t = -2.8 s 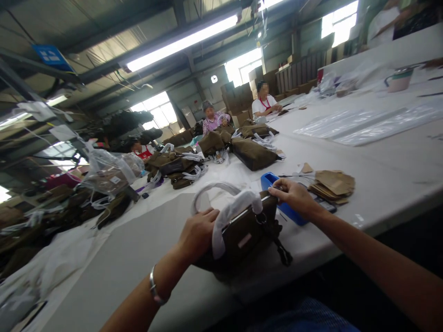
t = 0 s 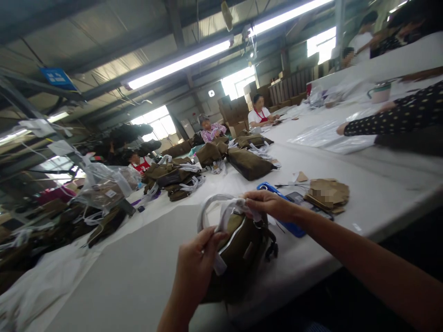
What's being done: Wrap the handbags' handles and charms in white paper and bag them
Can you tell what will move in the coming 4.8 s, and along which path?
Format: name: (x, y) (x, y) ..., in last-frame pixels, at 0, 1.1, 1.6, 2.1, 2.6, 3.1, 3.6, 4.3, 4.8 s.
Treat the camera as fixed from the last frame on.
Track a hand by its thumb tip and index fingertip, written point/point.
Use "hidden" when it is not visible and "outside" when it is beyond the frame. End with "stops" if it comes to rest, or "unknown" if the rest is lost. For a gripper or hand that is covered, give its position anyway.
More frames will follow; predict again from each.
olive handbag with white-wrapped handles and charm: (237, 254) (232, 263) (210, 255) (191, 248) (194, 242) (209, 253) (213, 256) (219, 249) (216, 259)
white serrated paper tie strip: hidden hidden hidden (231, 204) (235, 188) (242, 213) (256, 220) (229, 230) (219, 220)
left hand: (220, 235)/(224, 237) (199, 215)/(214, 230) unknown
right hand: (244, 203)/(245, 211) (236, 223)/(228, 210) (261, 216)/(255, 214) (233, 204)/(236, 206) (235, 187)/(237, 189) (246, 192)/(249, 193) (256, 208)/(247, 223) (234, 236)/(238, 250) (232, 231)/(235, 226)

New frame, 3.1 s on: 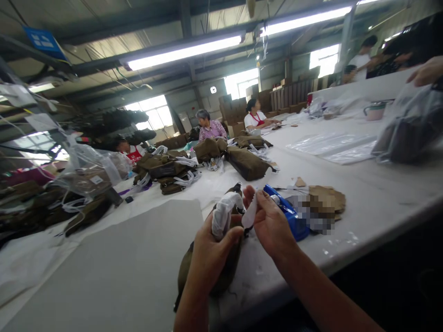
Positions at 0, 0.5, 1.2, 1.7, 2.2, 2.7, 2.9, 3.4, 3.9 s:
olive handbag with white-wrapped handles and charm: (211, 254) (215, 258) (224, 250) (223, 262) (227, 271) (232, 276) (233, 276) (237, 277) (239, 279)
white serrated paper tie strip: (250, 212) (268, 221) (236, 229) (228, 218) (227, 205) (232, 208) (230, 209) (236, 205) (233, 207)
left hand: (242, 224)/(235, 216) (236, 229)/(234, 228) (197, 216)/(203, 207) (214, 215)/(215, 215) (221, 201)/(219, 194) (225, 209)/(225, 199) (222, 209)/(221, 199) (225, 214)/(231, 205) (230, 203)/(217, 183)
right hand: (256, 190)/(257, 192) (268, 208)/(256, 223) (241, 236)/(243, 252) (243, 231)/(243, 226) (236, 214)/(233, 215) (231, 201)/(230, 208) (231, 208)/(227, 211) (235, 205)/(233, 203) (239, 208)/(233, 205)

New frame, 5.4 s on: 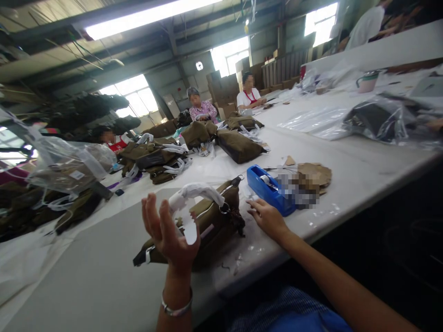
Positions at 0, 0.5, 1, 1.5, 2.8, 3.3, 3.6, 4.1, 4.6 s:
left hand: (190, 214)/(165, 198) (225, 247)/(231, 233) (238, 218)/(236, 204) (248, 215)/(253, 213) (247, 250)/(251, 252) (235, 235)/(235, 228) (230, 223)/(224, 216) (225, 225)/(216, 216) (231, 229)/(227, 221)
right hand: (250, 210)/(246, 202) (239, 195)/(237, 196) (244, 201)/(240, 202) (254, 208)/(245, 201) (276, 217)/(272, 209) (257, 222)/(251, 221) (238, 215)/(234, 216) (243, 223)/(239, 226) (242, 228)/(237, 228)

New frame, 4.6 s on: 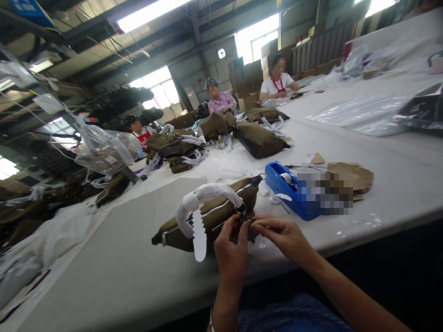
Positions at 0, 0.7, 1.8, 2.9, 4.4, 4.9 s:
left hand: (245, 224)/(241, 216) (247, 226)/(241, 218) (248, 223)/(244, 213) (247, 226)/(241, 215) (232, 220)/(233, 226) (241, 223)/(240, 219)
right hand: (257, 226)/(252, 224) (269, 216)/(262, 213) (255, 222)/(259, 229) (248, 220)/(242, 218) (283, 224)/(279, 222) (278, 214)/(273, 208)

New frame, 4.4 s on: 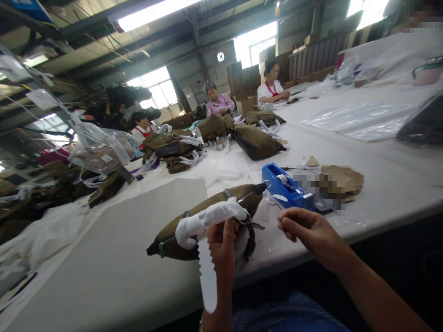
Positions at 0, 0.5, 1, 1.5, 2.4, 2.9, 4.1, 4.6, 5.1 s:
olive handbag with white-wrapped handles and charm: (208, 226) (207, 226) (205, 218) (203, 217) (203, 217) (203, 217) (201, 222) (201, 218) (201, 213)
white wrapping paper sheet: hidden hidden hidden hidden hidden hidden (228, 168) (225, 166) (231, 128)
left hand: (230, 218)/(232, 224) (239, 222)/(238, 218) (248, 222)/(248, 218) (247, 221)/(244, 213) (245, 222)/(242, 215) (243, 223)/(243, 219) (240, 222)/(246, 230) unknown
right hand: (279, 223)/(275, 221) (275, 212)/(270, 207) (257, 217)/(256, 211) (251, 219)/(249, 214) (250, 220)/(245, 217) (253, 221)/(246, 217) (258, 170)/(256, 176) (230, 164)/(232, 162) (247, 110)/(245, 116)

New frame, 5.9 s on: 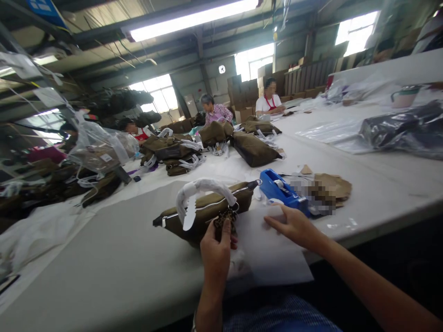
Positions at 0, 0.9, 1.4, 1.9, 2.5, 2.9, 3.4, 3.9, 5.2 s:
white wrapping paper sheet: (271, 246) (249, 237) (244, 239) (244, 242) (246, 248) (237, 231) (236, 233) (230, 229) (233, 242)
left hand: (231, 220)/(230, 225) (241, 229)/(242, 228) (223, 239)/(221, 237) (238, 227)/(237, 221) (239, 230)/(237, 229) (242, 235)/(237, 226) (238, 241)/(225, 221) (235, 241)/(225, 219) (236, 230)/(232, 228)
right hand: (265, 218)/(266, 213) (244, 212)/(244, 220) (239, 218)/(233, 215) (237, 218)/(232, 214) (255, 234)/(247, 229) (241, 236)/(241, 232) (238, 223)/(242, 232) (234, 225)/(238, 237) (289, 188)/(291, 194)

